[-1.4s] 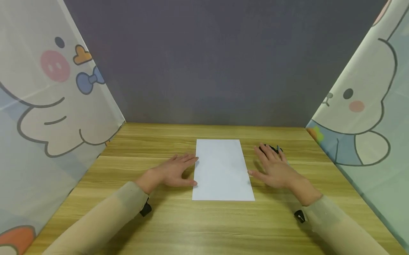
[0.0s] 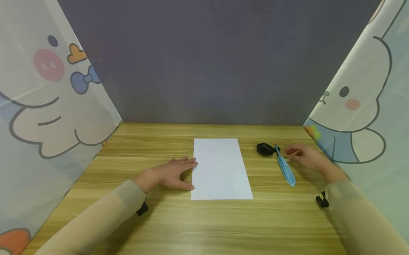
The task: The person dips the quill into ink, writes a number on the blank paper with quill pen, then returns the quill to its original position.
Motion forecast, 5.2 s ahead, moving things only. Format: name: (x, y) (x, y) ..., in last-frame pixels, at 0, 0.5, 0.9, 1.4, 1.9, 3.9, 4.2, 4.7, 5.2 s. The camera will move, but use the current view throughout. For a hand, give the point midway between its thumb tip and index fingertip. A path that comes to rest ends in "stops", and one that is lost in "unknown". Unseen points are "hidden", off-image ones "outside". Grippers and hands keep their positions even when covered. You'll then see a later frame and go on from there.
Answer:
blue feather quill pen: (285, 166) (285, 167) (285, 167) (285, 167) (285, 161) (293, 127) (290, 129) (285, 131) (285, 131)
right hand: (290, 156) (283, 157) (282, 157) (283, 157) (286, 154) (280, 138) (276, 140) (273, 143) (273, 142)

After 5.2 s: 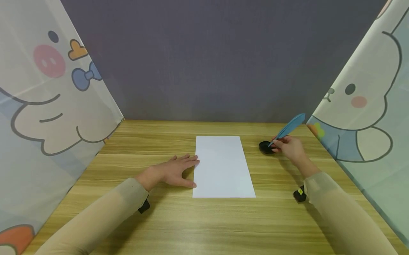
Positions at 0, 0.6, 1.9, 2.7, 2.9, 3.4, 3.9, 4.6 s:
blue feather quill pen: (288, 129) (277, 123) (241, 119) (237, 121) stops
right hand: (276, 140) (262, 134) (229, 129) (226, 131) stops

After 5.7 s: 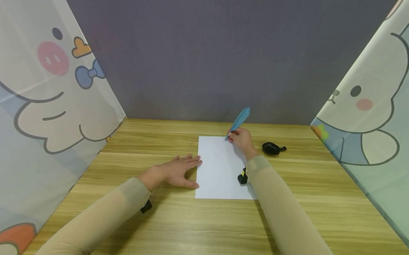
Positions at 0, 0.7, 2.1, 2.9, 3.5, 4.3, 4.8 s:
blue feather quill pen: (238, 123) (234, 123) (226, 125) (223, 126) (220, 127) (216, 128) (214, 129)
right hand: (229, 133) (225, 134) (218, 137) (214, 139) (212, 140) (209, 143) (206, 145)

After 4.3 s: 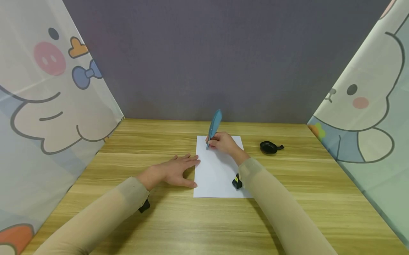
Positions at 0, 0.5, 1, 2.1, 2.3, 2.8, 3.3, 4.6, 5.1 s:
blue feather quill pen: (214, 127) (212, 129) (210, 131) (209, 134) (208, 135) (207, 138) (205, 140) (205, 149) (207, 153)
right hand: (207, 142) (204, 144) (203, 146) (202, 151) (202, 152) (201, 155) (199, 160) (200, 170) (203, 175)

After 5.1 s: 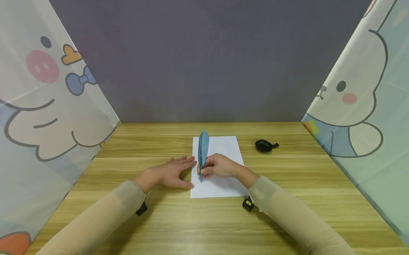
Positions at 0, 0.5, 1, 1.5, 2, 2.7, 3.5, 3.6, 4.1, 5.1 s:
blue feather quill pen: (203, 154) (208, 157) (213, 158) (217, 158) (221, 159) (228, 159) (237, 156) (239, 156) (243, 153) (247, 146)
right hand: (199, 175) (204, 178) (209, 180) (213, 181) (218, 182) (225, 182) (234, 179) (235, 179) (240, 175) (244, 165)

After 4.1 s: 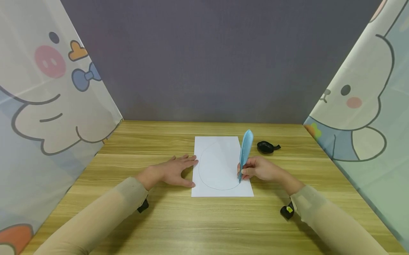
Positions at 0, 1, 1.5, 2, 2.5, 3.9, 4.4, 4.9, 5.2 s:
blue feather quill pen: (245, 154) (249, 146) (250, 142) (249, 139) (247, 136) (237, 131) (233, 130) (227, 130) (224, 130)
right hand: (241, 175) (246, 166) (245, 161) (244, 156) (241, 152) (231, 146) (227, 146) (222, 146) (218, 146)

